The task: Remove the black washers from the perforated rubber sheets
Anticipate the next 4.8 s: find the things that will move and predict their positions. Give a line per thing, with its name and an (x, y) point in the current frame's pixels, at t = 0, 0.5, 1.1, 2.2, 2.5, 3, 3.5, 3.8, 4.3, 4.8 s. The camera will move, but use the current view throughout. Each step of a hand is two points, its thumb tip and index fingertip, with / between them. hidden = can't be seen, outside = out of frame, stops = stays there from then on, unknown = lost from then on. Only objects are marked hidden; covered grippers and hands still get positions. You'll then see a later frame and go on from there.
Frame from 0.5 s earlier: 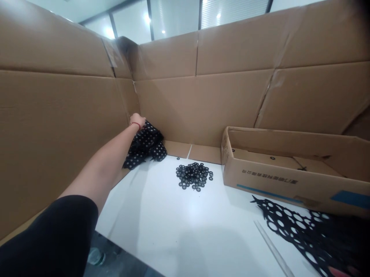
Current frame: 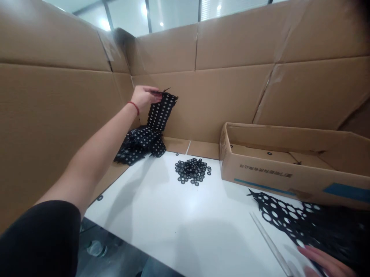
black perforated rubber sheet: (160, 115) (257, 235) (223, 245) (218, 234) (219, 235) (223, 274) (213, 270) (219, 270) (214, 260) (223, 227)
white pen-shaped tool: (271, 244) (279, 255) (290, 270) (273, 268) (276, 264) outside (259, 268) (249, 256) (232, 242) (243, 194)
left hand: (158, 94)/(159, 93) (211, 159)/(206, 167) (182, 192)/(182, 196) (182, 224)/(184, 212) (181, 220)/(180, 216) (174, 241)/(174, 240) (179, 211)/(181, 207) (186, 204)/(190, 202) (190, 201)/(193, 198) (186, 204)/(190, 201)

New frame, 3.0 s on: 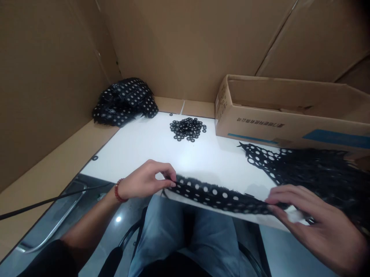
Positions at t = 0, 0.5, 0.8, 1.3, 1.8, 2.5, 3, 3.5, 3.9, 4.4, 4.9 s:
black perforated rubber sheet: (217, 198) (206, 197) (210, 197) (207, 191) (216, 170) (212, 167) stops
white pen-shaped tool: (298, 215) (240, 192) (233, 186) (222, 179) (238, 141) (215, 150) (215, 152) (215, 149) (220, 149) (217, 150) (217, 151)
left hand: (176, 182)/(176, 182) (177, 162)/(179, 159) (183, 157)/(186, 155) (187, 154)/(189, 152) (183, 157)/(186, 154) (188, 154)/(189, 153) (190, 154)/(190, 153) (189, 151)/(191, 151) (190, 155)/(191, 153) stops
right hand: (273, 207)/(267, 204) (229, 193)/(231, 192) (229, 186)/(225, 182) (217, 180)/(216, 177) (231, 128)/(218, 137) (200, 150)/(199, 151) (199, 151)/(200, 153) (201, 149)/(200, 151) (205, 147)/(204, 149) (201, 150)/(200, 152) (201, 151)/(201, 153)

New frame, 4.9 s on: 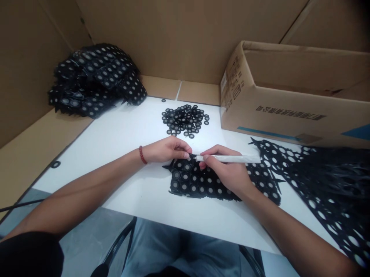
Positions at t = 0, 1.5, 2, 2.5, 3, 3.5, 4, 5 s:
white pen-shaped tool: (228, 158) (234, 152) (235, 157) (241, 154) (244, 156) (243, 158) (241, 162) (251, 158)
left hand: (189, 156)/(191, 158) (193, 157)/(195, 155) (194, 157)/(196, 154) (197, 155)/(195, 154) (197, 160)/(196, 158) (201, 163)/(200, 161) stops
right hand: (204, 155)/(203, 159) (211, 153)/(210, 154) (210, 156)/(208, 158) (219, 153)/(216, 154) (220, 155)/(217, 155) (218, 158)/(214, 159) (216, 161)/(214, 164) (226, 157)/(222, 157)

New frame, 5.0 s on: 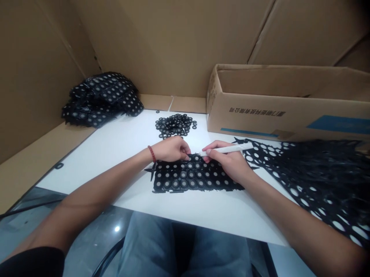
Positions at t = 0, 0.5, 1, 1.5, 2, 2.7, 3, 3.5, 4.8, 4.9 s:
white pen-shaped tool: (227, 149) (225, 150) (226, 151) (222, 153) (224, 153) (236, 148) (234, 148) (232, 149) (239, 145) (238, 145)
left hand: (189, 159)/(189, 158) (191, 159)/(192, 158) (192, 159)/(193, 157) (193, 158)/(194, 157) (193, 158)/(194, 157) (195, 155)/(192, 155) (196, 155)/(194, 156) (196, 156)/(198, 156) (200, 155)/(197, 156) (200, 154)/(199, 155)
right hand: (207, 151)/(204, 152) (205, 152)/(202, 154) (206, 153)/(203, 155) (202, 156)/(199, 160) (204, 155)/(200, 158) (215, 149)/(212, 150) (214, 149)/(209, 149) (211, 150)/(207, 151) (218, 147)/(215, 149) (217, 146)/(214, 147)

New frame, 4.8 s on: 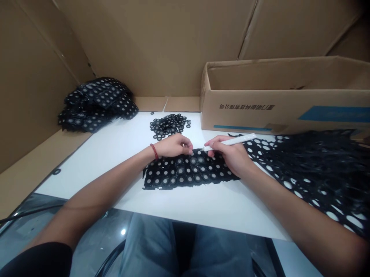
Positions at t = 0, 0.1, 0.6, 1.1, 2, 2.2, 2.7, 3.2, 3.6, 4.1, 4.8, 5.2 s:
black perforated rubber sheet: (191, 168) (191, 169) (190, 170) (188, 171) (187, 169) (187, 169) (185, 170) (184, 169) stops
white pen-shaped tool: (230, 142) (228, 142) (225, 144) (221, 149) (227, 142) (227, 142) (225, 147) (232, 141) (235, 145) (232, 146) (230, 146) (241, 142)
left hand: (193, 154)/(191, 154) (193, 153)/(192, 154) (193, 152)/(194, 154) (194, 153)/(194, 154) (196, 152)/(196, 150) (197, 152)/(196, 150) (196, 152)/(196, 153) (195, 151)/(194, 152) (197, 152)/(197, 153) (198, 152)/(198, 154) (204, 146)/(201, 153) (203, 146)/(200, 150)
right hand: (210, 144)/(207, 146) (209, 144)/(205, 145) (205, 146)/(201, 148) (202, 152)/(198, 155) (208, 145)/(204, 145) (207, 145)/(203, 145) (205, 149)/(201, 152) (215, 144)/(211, 145) (215, 144)/(210, 144) (212, 146)/(206, 148) (211, 149)/(206, 150) (218, 145)/(216, 146)

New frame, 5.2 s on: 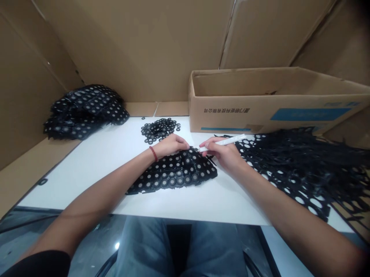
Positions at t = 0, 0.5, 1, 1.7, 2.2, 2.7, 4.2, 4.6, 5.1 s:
white pen-shaped tool: (223, 142) (225, 144) (224, 144) (220, 150) (226, 142) (228, 144) (226, 147) (226, 149) (243, 139)
right hand: (204, 146)/(202, 147) (207, 144)/(204, 144) (205, 147)/(206, 148) (200, 154)/(202, 158) (208, 142)/(213, 144) (205, 145)/(207, 148) (206, 148)/(206, 152) (206, 150)/(207, 155) (223, 129)/(219, 131)

